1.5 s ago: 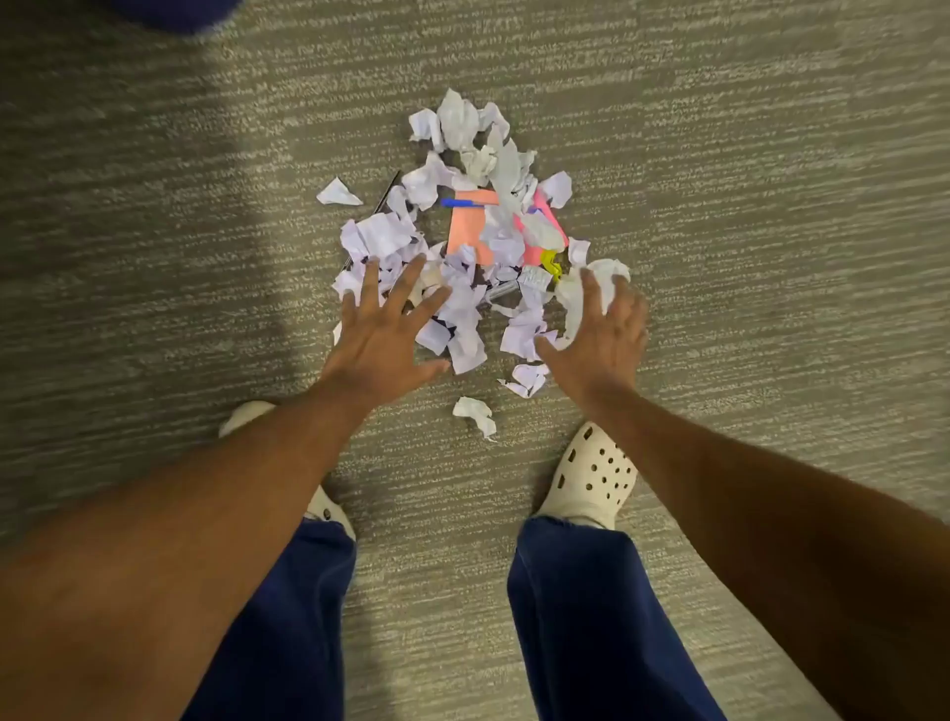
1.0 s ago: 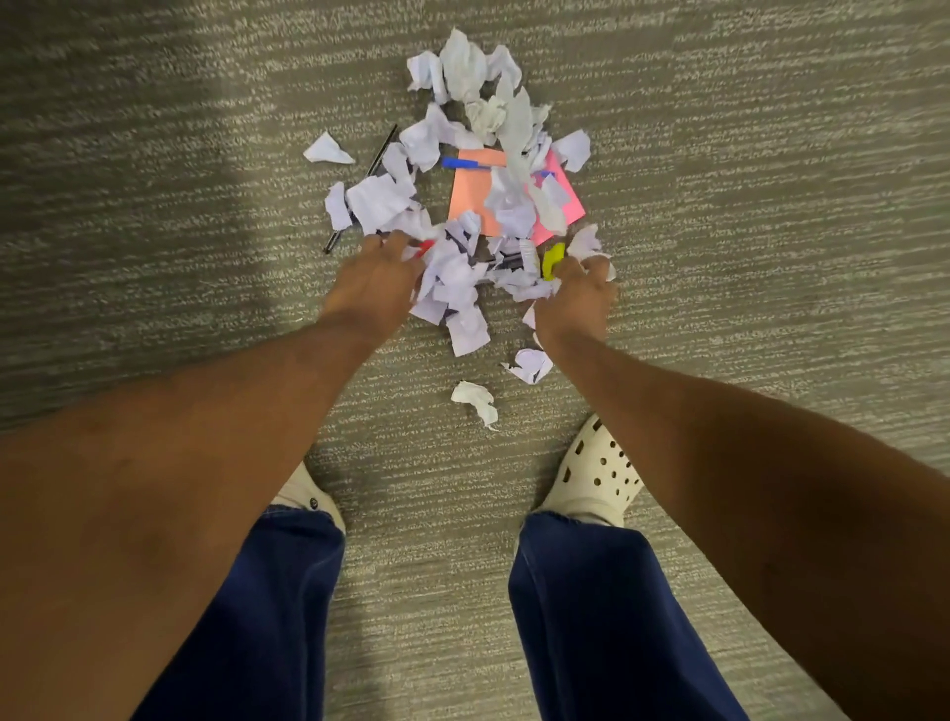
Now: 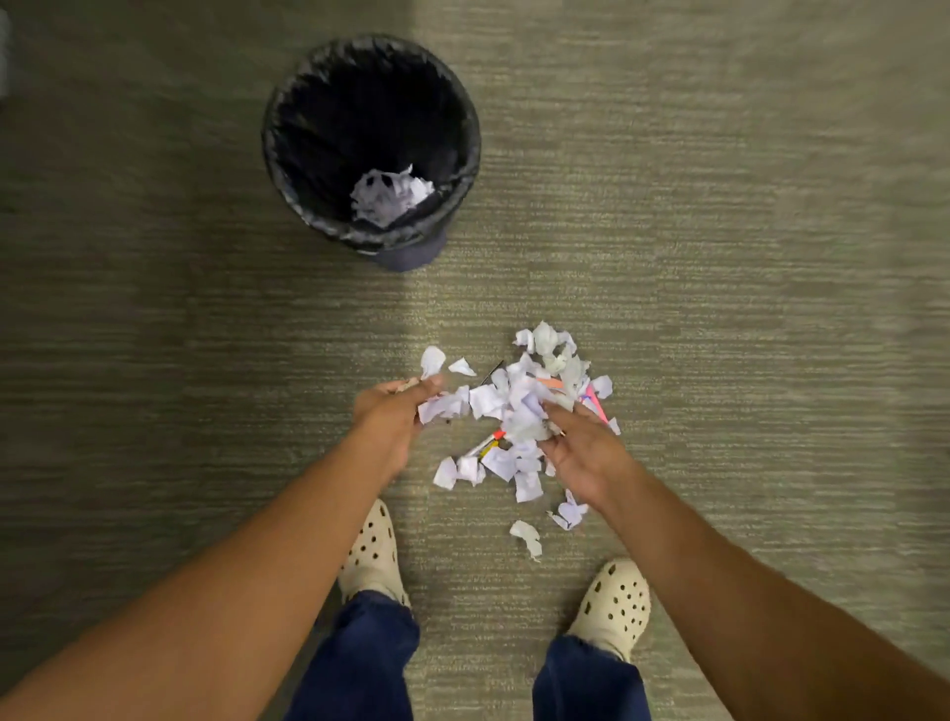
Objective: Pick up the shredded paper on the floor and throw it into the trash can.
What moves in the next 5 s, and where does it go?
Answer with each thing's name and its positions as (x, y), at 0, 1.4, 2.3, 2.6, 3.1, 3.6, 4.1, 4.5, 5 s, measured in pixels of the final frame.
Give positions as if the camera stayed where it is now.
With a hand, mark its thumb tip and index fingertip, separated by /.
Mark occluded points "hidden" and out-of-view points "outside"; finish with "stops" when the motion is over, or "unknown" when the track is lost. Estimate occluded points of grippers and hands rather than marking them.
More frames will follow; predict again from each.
handful of white paper scraps: (487, 400) (487, 400) (484, 389) (480, 391) (456, 380) (338, 190) hidden hidden hidden
large handful of white paper scraps: (549, 351) (551, 356) (518, 368) (545, 359) (567, 348) (449, 181) hidden hidden hidden
left hand: (443, 384)/(423, 387) (490, 435)/(472, 379) (486, 398)/(480, 383) (477, 398)/(470, 389) (464, 391)/(453, 386) (354, 204)/(336, 202) (293, 161)/(312, 159) (383, 373)/(397, 368) (472, 520)/(468, 452)
right hand: (537, 410)/(531, 397) (546, 398)/(575, 366) (524, 384)/(518, 372) (542, 362)/(547, 352) (567, 345)/(558, 345) (426, 144)/(422, 149) (425, 112)/(428, 127) (551, 358)/(546, 352) (521, 463)/(546, 410)

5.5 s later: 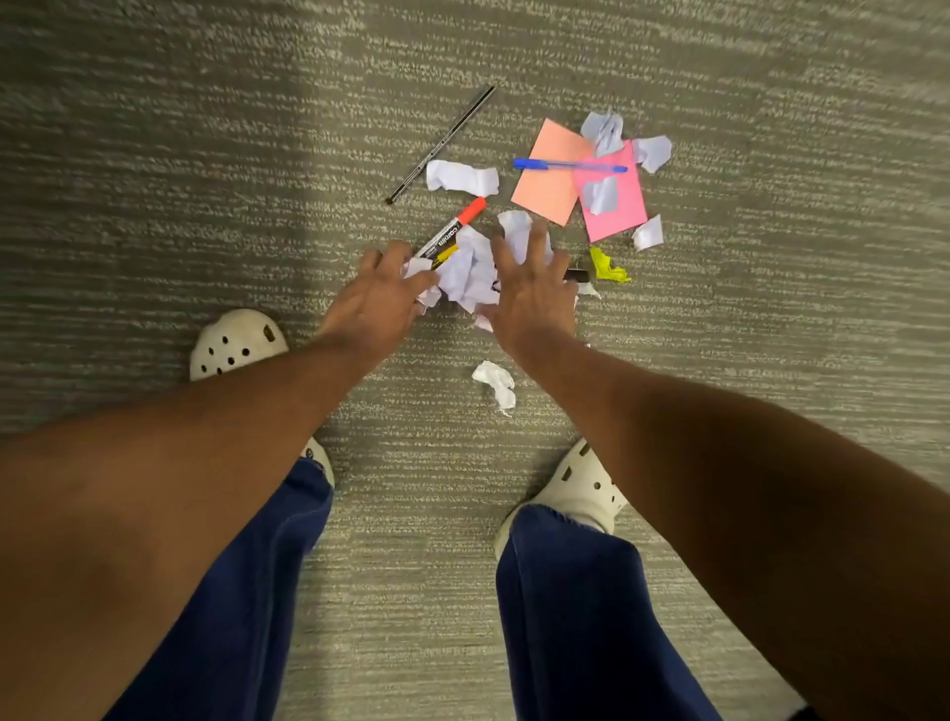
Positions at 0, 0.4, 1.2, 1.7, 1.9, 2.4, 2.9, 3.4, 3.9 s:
small handful of white paper scraps: (420, 279) (397, 261) outside hidden hidden hidden hidden hidden hidden
handful of white paper scraps: (462, 178) (462, 178) (462, 178) (462, 178) (462, 178) (457, 163) (475, 150) (484, 237) (486, 259)
white and yellow paper scraps: (623, 143) (623, 143) (623, 143) (623, 143) (623, 143) (618, 142) (650, 128) (637, 173) (646, 221)
left hand: (413, 306)/(430, 272) (402, 277)/(403, 265) outside unknown
right hand: (490, 305)/(503, 232) (518, 275)/(525, 250) outside unknown

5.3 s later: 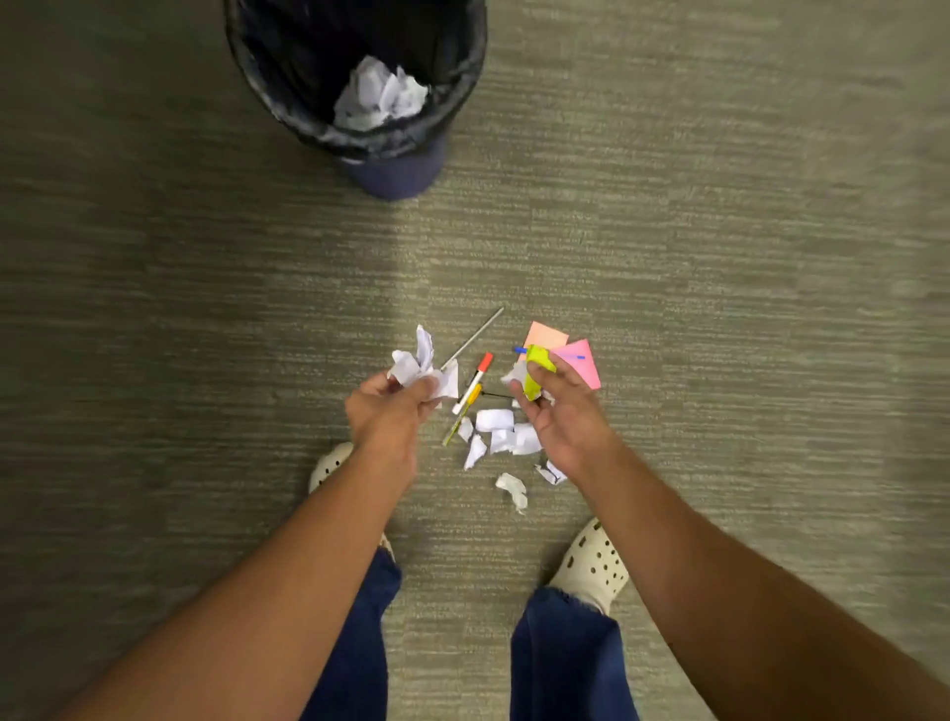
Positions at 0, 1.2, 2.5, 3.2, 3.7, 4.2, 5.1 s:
white and yellow paper scraps: (530, 372) (403, 101) stops
small handful of white paper scraps: (484, 436) (484, 436) (503, 435) (499, 444) (449, 385) (326, 137) hidden
handful of white paper scraps: (521, 439) (521, 439) (526, 447) (552, 450) (534, 390) (452, 149) hidden
left hand: (438, 384)/(419, 375) (306, 115)/(331, 124) (486, 463)/(504, 429) (491, 440)/(487, 436) (451, 390)/(444, 382) (353, 169)/(339, 156) (421, 325)/(426, 324)
right hand: (526, 372)/(534, 357) (528, 125)/(511, 133) (515, 461)/(520, 431) (543, 460)/(559, 442) (518, 410)/(522, 393) (443, 188)/(455, 166) (570, 339)/(563, 339)

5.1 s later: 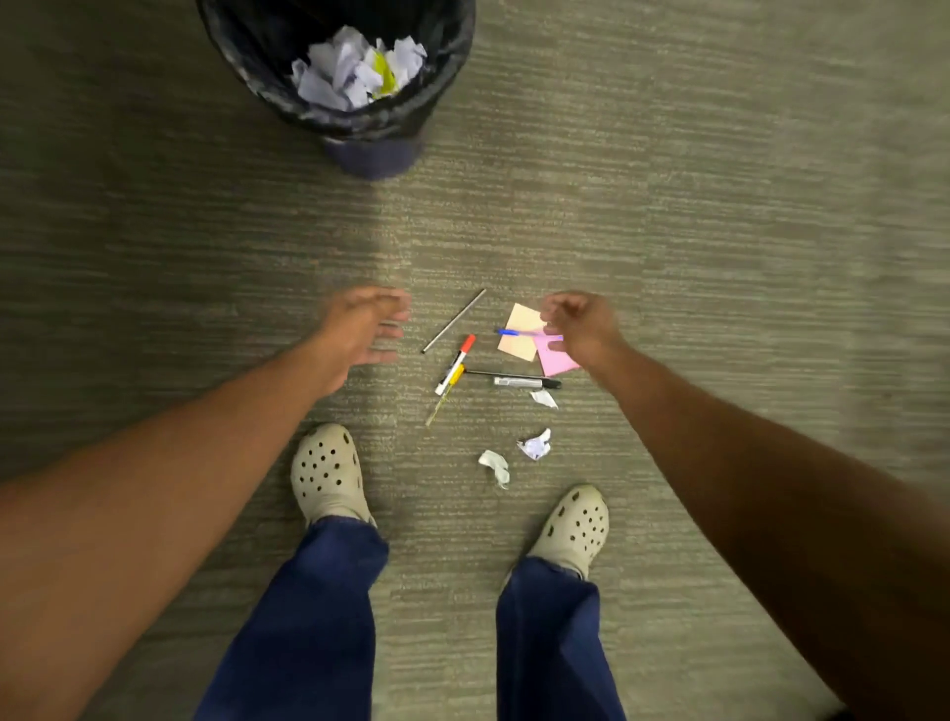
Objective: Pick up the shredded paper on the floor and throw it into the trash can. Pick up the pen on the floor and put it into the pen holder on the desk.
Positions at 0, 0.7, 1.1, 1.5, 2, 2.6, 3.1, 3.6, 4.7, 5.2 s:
white marker with red cap: (456, 364) (456, 364) (456, 364) (456, 364) (456, 364) (456, 364) (456, 364) (456, 364) (462, 355) (465, 382)
white marker with black cap: (527, 382) (527, 382) (527, 382) (527, 382) (527, 382) (527, 382) (527, 382) (527, 382) (529, 378) (489, 385)
two crumpled white paper scraps: (515, 456) (522, 460) (535, 457) (544, 448) (532, 435) (447, 361) (293, 22) hidden hidden hidden
small white paper scrap: (543, 398) (543, 398) (559, 398) (575, 441) (572, 428) (513, 368) (360, 36) hidden hidden hidden
left hand: (404, 303)/(409, 301) (489, 483)/(513, 451) (518, 455)/(524, 452) (539, 467)/(541, 420) (520, 442)/(518, 431) (466, 375)/(448, 372) outside/(324, 8) (289, 76)/(325, 93) (455, 371)/(449, 369) (471, 389)/(480, 388)
right hand: (553, 315)/(546, 315) (557, 442)/(531, 407) (574, 413)/(563, 399) (577, 450)/(569, 430) (578, 432)/(569, 434) (516, 372)/(522, 361) (356, 47)/(360, 39) (443, 117)/(445, 105) (504, 373)/(505, 382) (473, 412)/(476, 421)

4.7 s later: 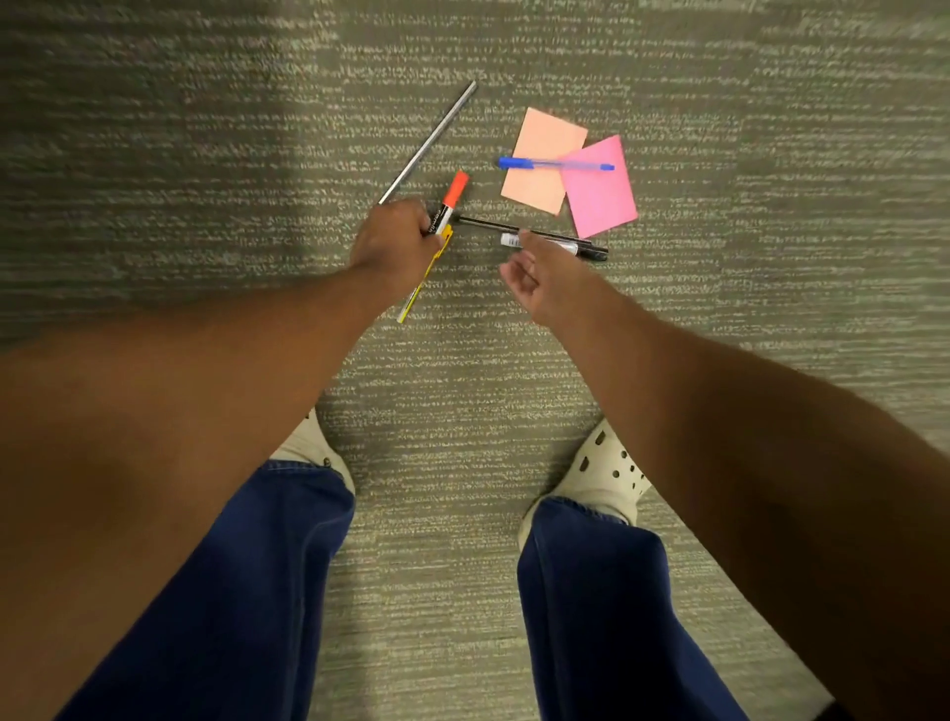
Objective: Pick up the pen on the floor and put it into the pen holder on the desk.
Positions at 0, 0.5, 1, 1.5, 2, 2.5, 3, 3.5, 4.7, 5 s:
white marker with red cap: (444, 213) (448, 254) (378, 264) (352, 248) (290, 252) (275, 254) (207, 253) hidden hidden hidden
white marker with black cap: (554, 247) (487, 258) (393, 268) (369, 252) (311, 254) (296, 254) (246, 257) hidden hidden hidden
silver and black striped pencil: (520, 230) (520, 230) (512, 221) (475, 179) (456, 146) (416, 162) (386, 84) hidden hidden hidden
silver and black striped pencil: (427, 143) (427, 143) (427, 143) (427, 143) (427, 143) (414, 159) (398, 74) hidden hidden hidden
left hand: (434, 239)/(426, 238) (458, 266)/(473, 264) (396, 272)/(401, 277) (374, 257)/(381, 262) (312, 258)/(324, 260) (300, 259)/(311, 260) (257, 261)/(276, 265) unknown
right hand: (513, 240)/(515, 256) (462, 302)/(466, 317) (525, 237)/(525, 205) (475, 195)/(475, 189) (453, 161)/(455, 151) (413, 138)/(429, 136) (390, 112)/(401, 97) unknown

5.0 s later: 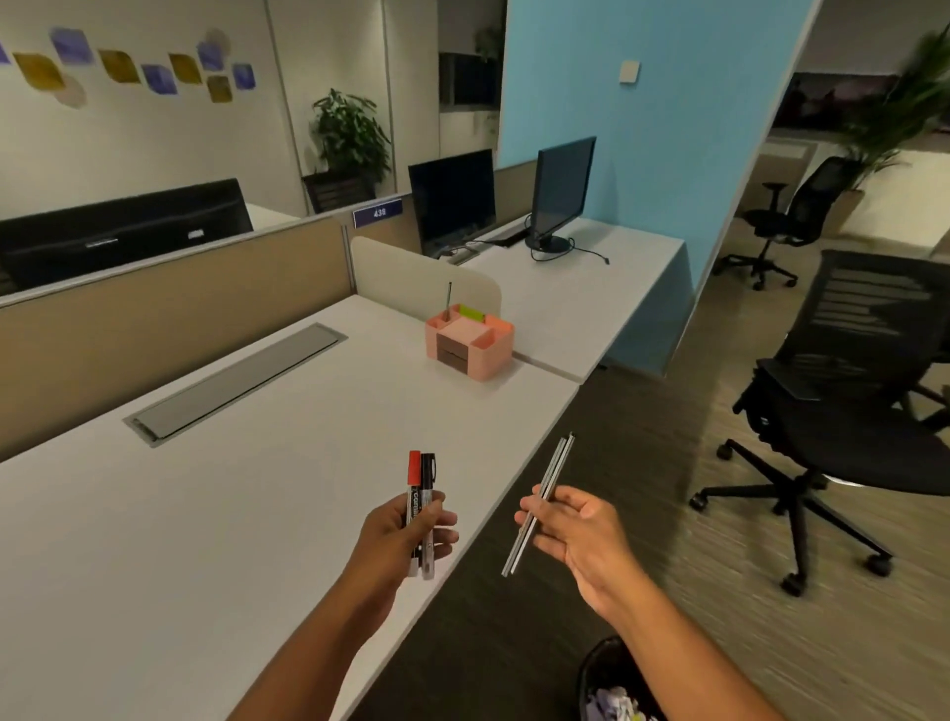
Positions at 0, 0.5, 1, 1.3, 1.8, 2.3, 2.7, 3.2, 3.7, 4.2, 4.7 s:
white marker with red cap: (414, 510) (428, 412) (413, 359) (413, 355) (419, 350) (419, 350) (436, 335) (440, 334) (448, 334) (485, 305) (478, 337)
white marker with black cap: (427, 514) (453, 358) (425, 294) (431, 292) (438, 291) (439, 292) (453, 270) (491, 237) (493, 250) stops
silver and black striped pencil: (534, 505) (511, 401) (478, 298) (457, 274) (460, 277) (449, 301) (452, 291) stops
silver and black striped pencil: (542, 504) (518, 401) (483, 296) (461, 271) (448, 291) stops
left hand: (437, 496)/(442, 498) (446, 402)/(447, 403) (425, 349)/(428, 351) (424, 345)/(426, 349) (429, 340)/(430, 344) (429, 341)/(430, 344) (446, 328)/(452, 333) (445, 328)/(448, 328) (458, 331)/(445, 325) (483, 326)/(457, 317) (478, 334)/(456, 322)
right hand: (528, 504)/(531, 493) (506, 398)/(508, 396) (472, 301)/(475, 297) (453, 279)/(458, 276) (453, 279)/(455, 281) (445, 299)/(456, 299) (440, 316)/(438, 310) (490, 295)/(493, 279) (479, 324)/(483, 309) (483, 296)/(485, 280) (475, 337)/(473, 325)

